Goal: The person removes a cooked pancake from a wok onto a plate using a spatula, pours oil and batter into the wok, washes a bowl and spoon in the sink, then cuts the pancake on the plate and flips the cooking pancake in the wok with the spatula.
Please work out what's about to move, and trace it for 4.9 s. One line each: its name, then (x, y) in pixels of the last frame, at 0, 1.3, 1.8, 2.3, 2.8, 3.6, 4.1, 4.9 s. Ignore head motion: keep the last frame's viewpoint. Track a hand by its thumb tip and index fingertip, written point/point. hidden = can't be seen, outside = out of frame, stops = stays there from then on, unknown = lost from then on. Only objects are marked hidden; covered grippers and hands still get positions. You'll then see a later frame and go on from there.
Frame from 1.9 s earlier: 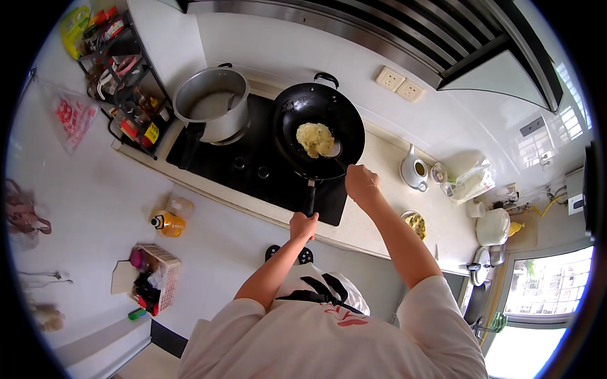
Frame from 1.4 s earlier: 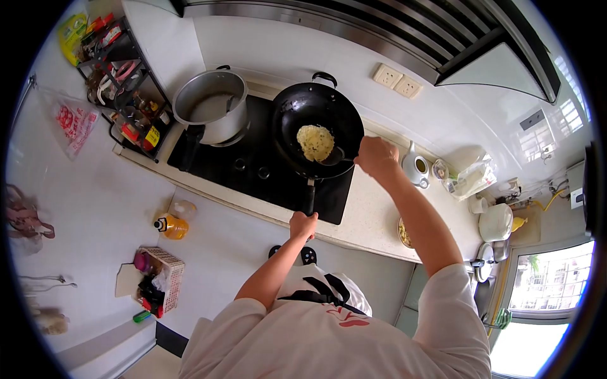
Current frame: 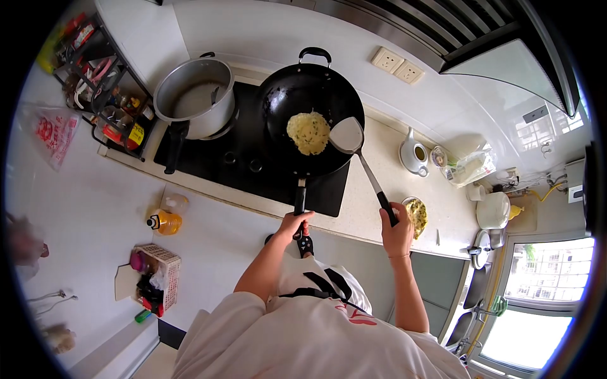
metal spatula with black handle: (366, 168) (344, 165) (342, 165) stops
left hand: (313, 212)/(305, 221) (301, 205)/(298, 211) stops
right hand: (383, 212)/(391, 207) (368, 173)/(373, 181) (365, 173)/(371, 182) stops

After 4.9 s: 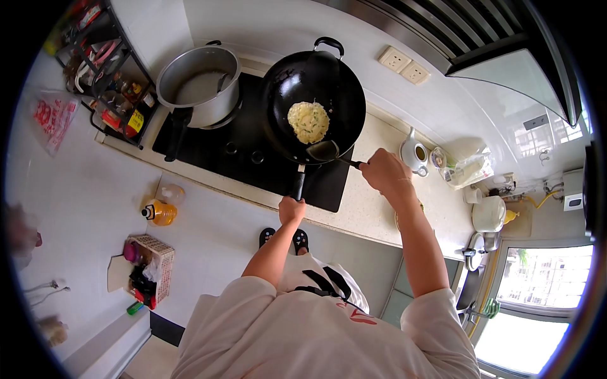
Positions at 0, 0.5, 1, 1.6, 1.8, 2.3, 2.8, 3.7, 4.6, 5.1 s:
metal spatula with black handle: (345, 160) (334, 158) (326, 136) (368, 125) (347, 146) (374, 163) (428, 219) (449, 255) (440, 237) (440, 232)
small round yellow pancake: (308, 122) (307, 121) (307, 101) (337, 92) (314, 114) (312, 127) stops
left hand: (301, 199)/(296, 202) (303, 198)/(297, 204) (302, 209)/(298, 219) (305, 209)/(296, 218) (303, 203)/(289, 208) (266, 213)/(265, 218) (298, 205)/(289, 201) (380, 251)/(378, 242) (331, 204)/(320, 198) (300, 193)/(279, 203)
right hand: (365, 166)/(372, 177) (349, 178)/(354, 188) (329, 155)/(331, 165) (376, 158)/(383, 151) (373, 189)/(371, 171) (382, 207)/(382, 205) (411, 260)/(400, 260) (444, 277)/(444, 273) (447, 260)/(447, 248) (448, 256)/(446, 241)

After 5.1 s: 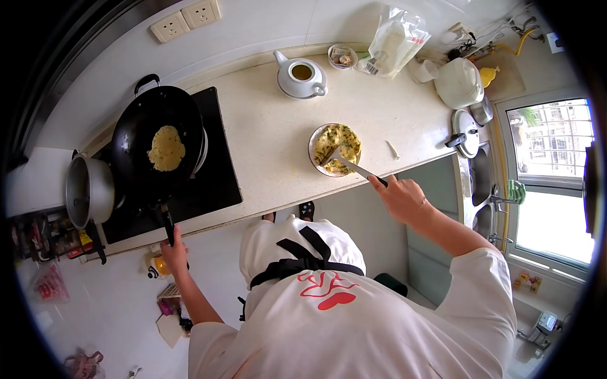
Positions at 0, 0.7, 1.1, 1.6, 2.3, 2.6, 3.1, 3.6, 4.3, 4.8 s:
metal spatula with black handle: (357, 169) (369, 150) (366, 150) (363, 148) (371, 145) (368, 150) (367, 150) (350, 144) (338, 136) (330, 130)
right hand: (387, 196)/(374, 176) (402, 174)/(392, 161) (396, 173)/(387, 159) (395, 169)/(385, 155) (404, 165)/(396, 153) (398, 171)/(390, 157) (393, 166)/(393, 167) (369, 154)/(378, 163) (366, 153)/(372, 153) (353, 132)/(358, 139)

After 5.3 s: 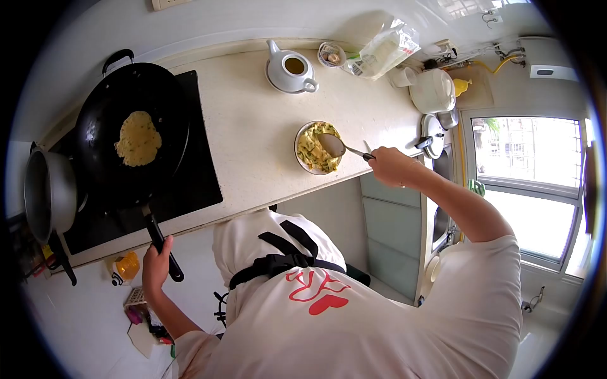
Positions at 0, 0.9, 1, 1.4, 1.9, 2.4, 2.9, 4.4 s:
metal spatula with black handle: (353, 151) (349, 153) (349, 157) (347, 149) (341, 153) (378, 158) (370, 183) (327, 185)
left hand: (170, 236)/(165, 250) (171, 238)/(165, 250) (170, 237)/(166, 249) (173, 236)/(166, 251) (141, 239)/(140, 245) (289, 155)/(283, 161) (295, 166)/(297, 173) (295, 173)/(297, 180)
right hand: (383, 172)/(383, 171) (367, 173)/(368, 172) (370, 182)/(370, 177) (363, 160)/(364, 163) (359, 171)/(357, 170) (393, 189)/(394, 185) (380, 219)/(383, 201) (342, 226)/(339, 199)

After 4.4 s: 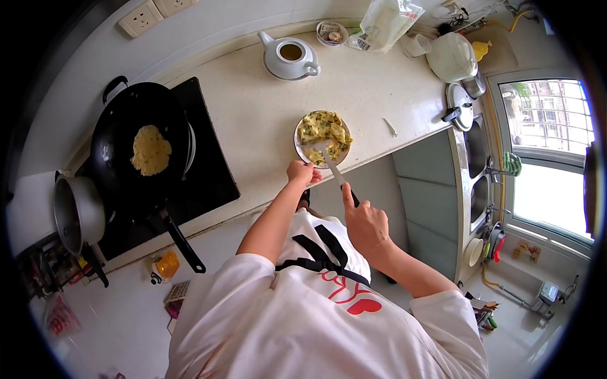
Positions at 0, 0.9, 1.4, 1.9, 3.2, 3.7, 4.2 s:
metal spatula with black handle: (335, 171) (358, 158) (360, 167) (359, 162) (360, 157) (356, 152) (353, 166)
right hand: (356, 216)/(350, 185) (379, 198)/(379, 176) (378, 209)/(380, 190) (383, 211)/(377, 179) (382, 205)/(376, 173) (377, 194)/(372, 167) (371, 211)/(368, 185)

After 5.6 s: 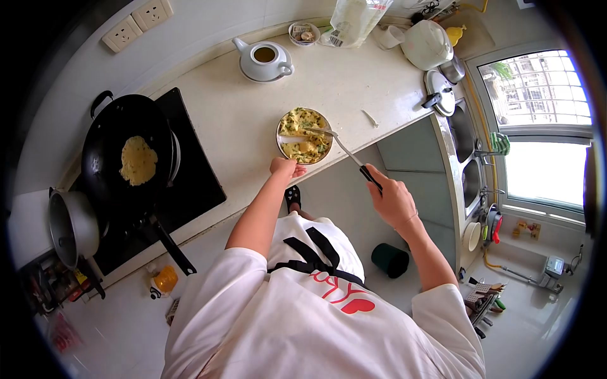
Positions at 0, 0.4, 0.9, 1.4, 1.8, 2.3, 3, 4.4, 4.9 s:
metal spatula with black handle: (346, 150) (344, 155) (331, 170) (321, 170) (323, 178) (327, 158) (341, 158) (321, 171) (329, 140)
small round white plate: (304, 136) (304, 136) (303, 135) (303, 136) (303, 136) (303, 137) (303, 137) (303, 136) (291, 138)
large pancake with green scallions: (305, 135) (303, 135) (300, 133) (301, 131) (302, 131) (304, 130) (301, 132) (301, 133) (292, 137)
left hand: (295, 160)/(298, 162) (296, 160)/(301, 162) (302, 161)/(307, 162) (305, 164)/(309, 163) (305, 162)/(308, 161) (304, 161)/(308, 163) (304, 162)/(308, 163) (305, 163)/(309, 163) (275, 156)/(278, 163)
right hand: (373, 186)/(371, 167) (369, 192)/(368, 173) (346, 209)/(350, 188) (336, 220)/(336, 190) (337, 230)/(335, 198) (343, 193)/(344, 176) (362, 196)/(362, 176) (334, 215)/(339, 191) (359, 178)/(350, 153)

